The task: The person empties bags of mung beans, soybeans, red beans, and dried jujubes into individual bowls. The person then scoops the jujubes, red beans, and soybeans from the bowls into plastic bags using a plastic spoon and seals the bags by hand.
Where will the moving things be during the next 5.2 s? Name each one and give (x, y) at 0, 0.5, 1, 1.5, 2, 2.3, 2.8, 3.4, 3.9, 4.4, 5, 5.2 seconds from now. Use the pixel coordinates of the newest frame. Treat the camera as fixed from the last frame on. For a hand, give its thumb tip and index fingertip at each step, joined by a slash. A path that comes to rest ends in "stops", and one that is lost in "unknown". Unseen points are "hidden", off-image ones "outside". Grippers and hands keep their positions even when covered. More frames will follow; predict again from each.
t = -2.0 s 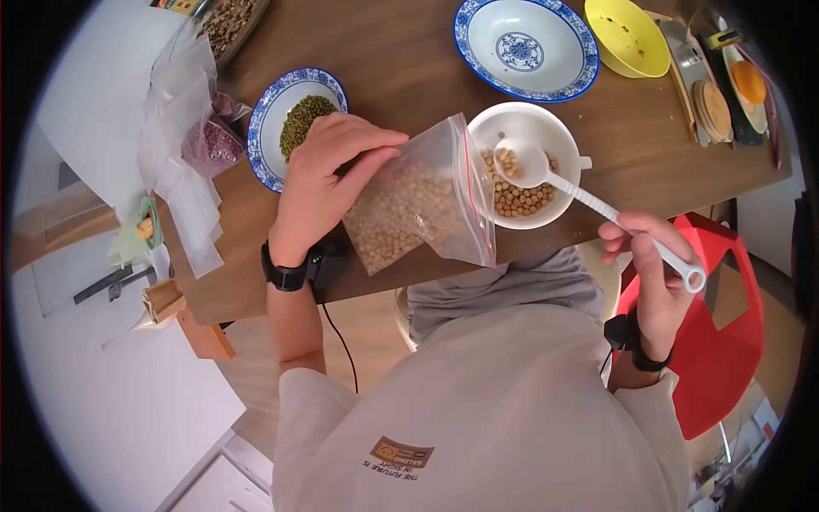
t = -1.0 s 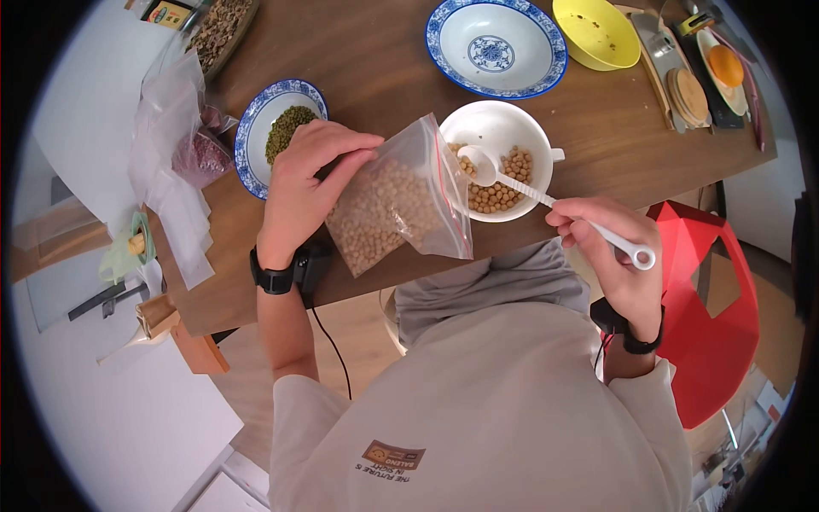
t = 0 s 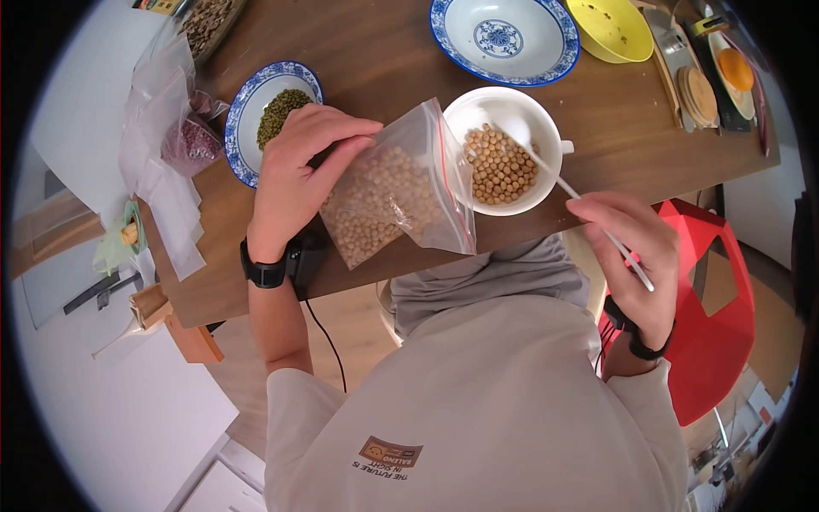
white plastic spoon: (561, 182) (586, 193) (546, 227) (549, 205) (518, 244) (581, 188) (567, 200) (532, 246) (548, 209) (561, 223) (552, 185) (544, 202)
right hand: (598, 224)/(585, 201) (629, 231)/(612, 207) (581, 283)/(569, 265) (580, 235)/(565, 213) (560, 289)/(540, 272) (605, 249)/(591, 230) (607, 224)/(588, 205) (572, 288)/(555, 278) (579, 242)/(565, 223) (605, 262)/(588, 235) (588, 230)/(576, 211) (580, 224)/(563, 210)

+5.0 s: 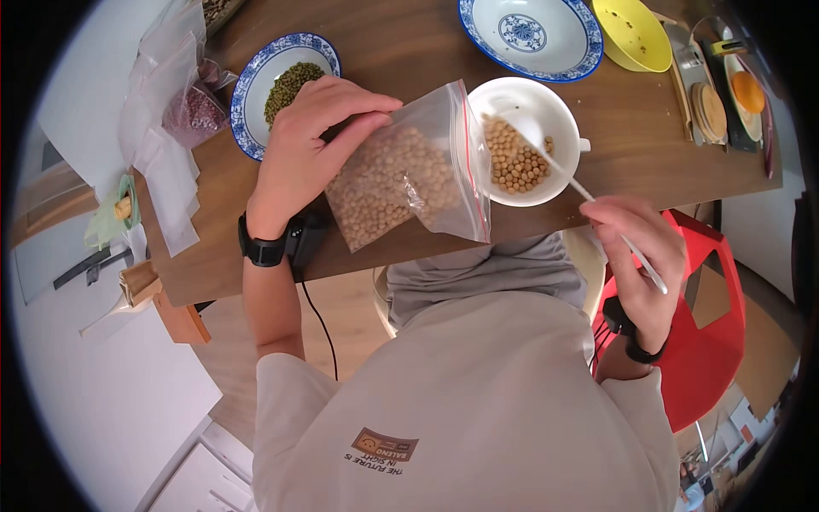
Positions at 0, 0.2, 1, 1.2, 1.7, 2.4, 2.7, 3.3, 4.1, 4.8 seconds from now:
white plastic spoon: (571, 180) (561, 197) (581, 188) (584, 177) (594, 186) (587, 177) (557, 203) (524, 234) (580, 193) (596, 178)
right hand: (602, 228)/(593, 208) (595, 221)/(580, 206) (613, 255)/(601, 238) (612, 220)/(606, 202) (652, 233)/(632, 210) (616, 224)/(607, 207) (592, 233)/(579, 215) (569, 283)/(557, 255) (623, 223)/(606, 205) (629, 235)/(618, 214)

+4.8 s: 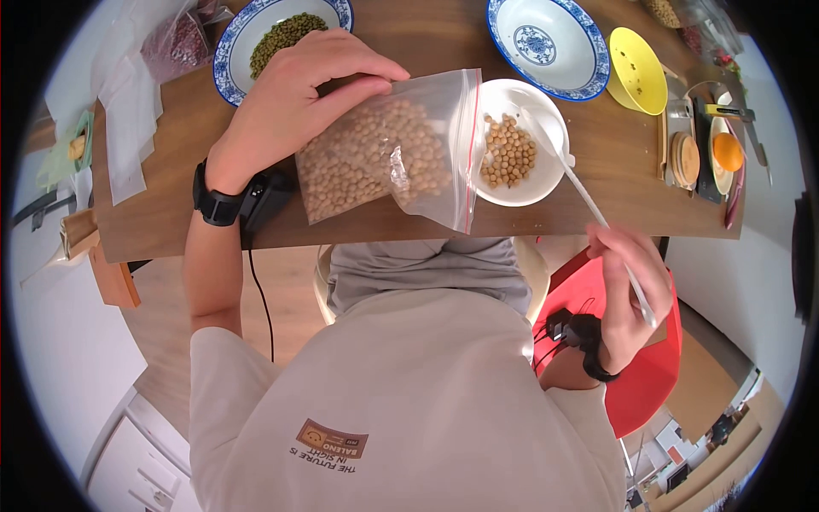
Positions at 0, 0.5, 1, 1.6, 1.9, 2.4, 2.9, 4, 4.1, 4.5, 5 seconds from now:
white plastic spoon: (582, 192) (552, 207) (511, 226) (545, 211) (571, 202) (529, 232) (542, 218) (578, 190) (561, 205) (564, 204) (527, 226)
right hand: (602, 249)/(598, 229) (581, 236)/(568, 220) (566, 287)/(543, 253) (569, 249)/(561, 230) (612, 237)/(598, 215) (557, 284)/(545, 270) (567, 255)/(557, 236) (595, 237)/(586, 216) (581, 246)/(572, 225) (603, 236)/(586, 219) (551, 289)/(539, 271)

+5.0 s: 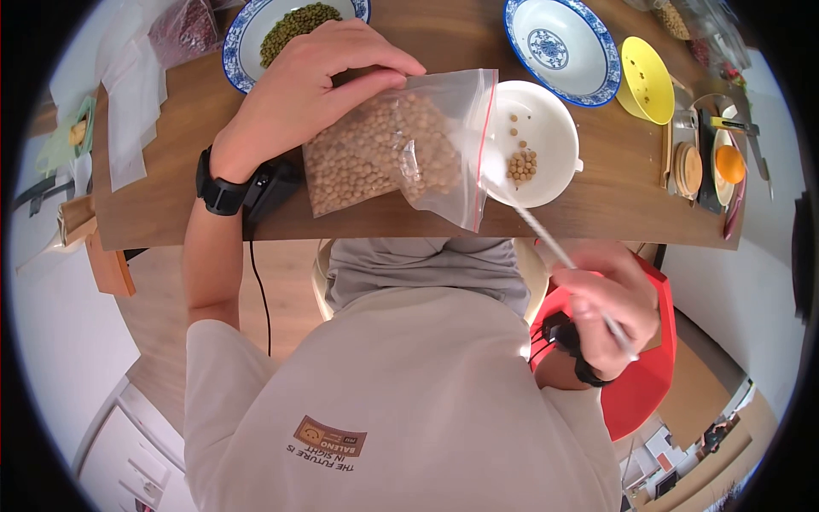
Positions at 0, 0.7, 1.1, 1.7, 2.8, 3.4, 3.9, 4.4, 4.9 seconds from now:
white plastic spoon: (537, 228) (558, 210) (606, 202) (565, 223) (621, 235) (609, 224) (626, 240) (591, 198) (575, 200)
clear zip bag of soybeans: (403, 147) (403, 146) (403, 148) (411, 143) (307, 148) (435, 159) (469, 146) (461, 141) (467, 132)
left hand: (395, 79)/(408, 70) (390, 79)/(406, 68) (392, 79)/(405, 71) (400, 83)/(417, 66) (231, 186)/(235, 175) (385, 196)/(409, 184) (444, 201)/(469, 188) (430, 202)/(469, 188) (426, 185)/(476, 177)
right hand: (559, 291)/(548, 272) (587, 240)/(577, 223) (663, 256)/(641, 229) (583, 269)/(582, 252) (630, 262)/(631, 239) (618, 258)/(623, 242) (617, 237)/(616, 218) (609, 234)/(607, 210) (603, 221)/(590, 202)

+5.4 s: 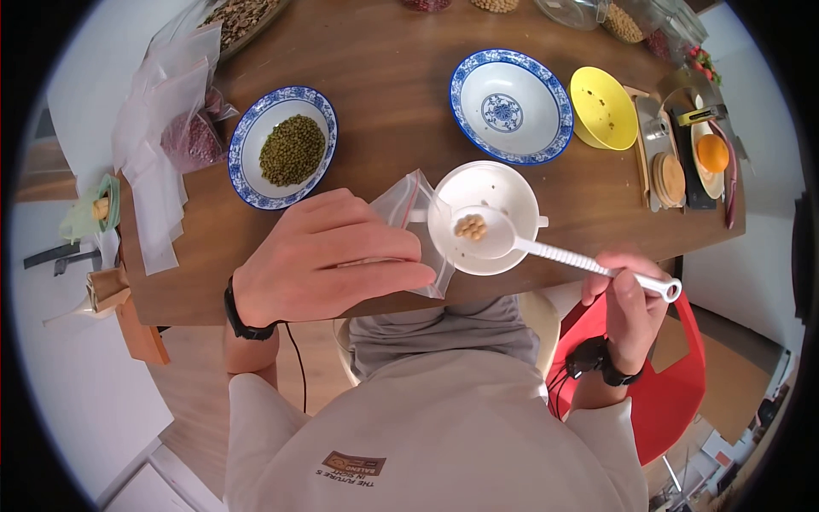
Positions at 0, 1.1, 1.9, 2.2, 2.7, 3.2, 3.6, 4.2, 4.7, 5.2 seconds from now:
white plastic spoon: (566, 257) (537, 257) (547, 248) (574, 246) (531, 299) (549, 235) (549, 260) (531, 243) (595, 225) (605, 275)
left hand: (397, 277)/(428, 265) (395, 274)/(417, 271) (394, 288)/(415, 268) (390, 285)/(418, 266) (391, 283)/(419, 267) (394, 279)/(414, 268) (399, 277)/(418, 266) (392, 283)/(411, 268) (390, 279)/(420, 266) (392, 285)/(420, 269)
right hand: (615, 271)/(595, 255) (574, 278)/(562, 263) (585, 248)/(567, 243) (627, 249)/(603, 238) (551, 335)/(543, 315) (577, 266)/(567, 248) (587, 277)/(573, 266) (566, 246)/(549, 240) (634, 230)/(612, 217) (587, 298)/(590, 288)

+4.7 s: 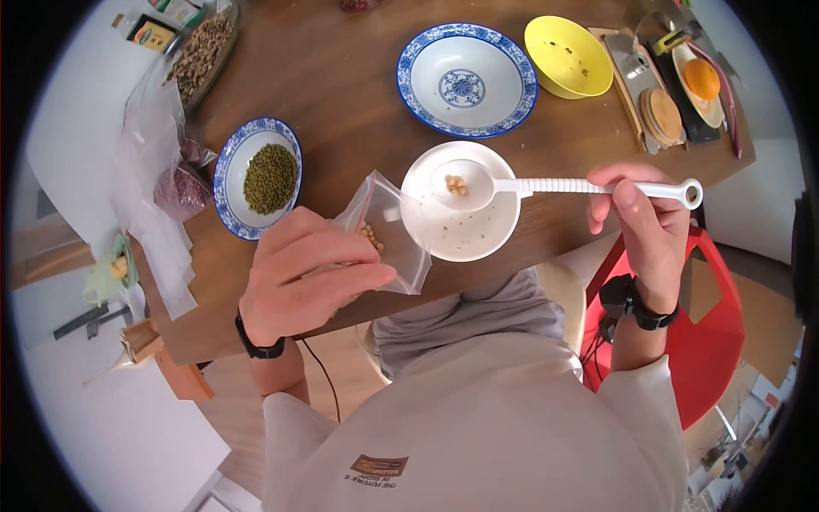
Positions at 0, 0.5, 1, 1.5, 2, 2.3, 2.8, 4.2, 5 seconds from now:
white plastic spoon: (563, 186) (571, 241) (515, 245) (470, 254) (410, 216) (389, 178) (389, 151) (425, 168) (425, 168)
clear zip bag of soybeans: (380, 236) (380, 244) (357, 256) (299, 290) (284, 311) (282, 317) (286, 309) (408, 293) (440, 295)
white two-handled bowl: (461, 201) (461, 201) (459, 201) (416, 191) (367, 168) (346, 136) (341, 113) (366, 125) (366, 125)
left hand: (367, 285)/(386, 268) (370, 290)/(387, 271) (364, 321)/(352, 306) (299, 343)/(274, 338) (294, 357)/(268, 357) (298, 363)/(272, 359) (288, 344)/(261, 342) (330, 287)/(314, 261) (334, 306)/(320, 294)
right hand: (618, 180)/(590, 170) (576, 268)/(573, 258) (522, 265)/(523, 248) (475, 271)/(469, 249) (426, 241)/(413, 217) (405, 197)/(385, 165) (421, 195)/(390, 136) (471, 328)/(481, 311) (535, 279)/(529, 261)

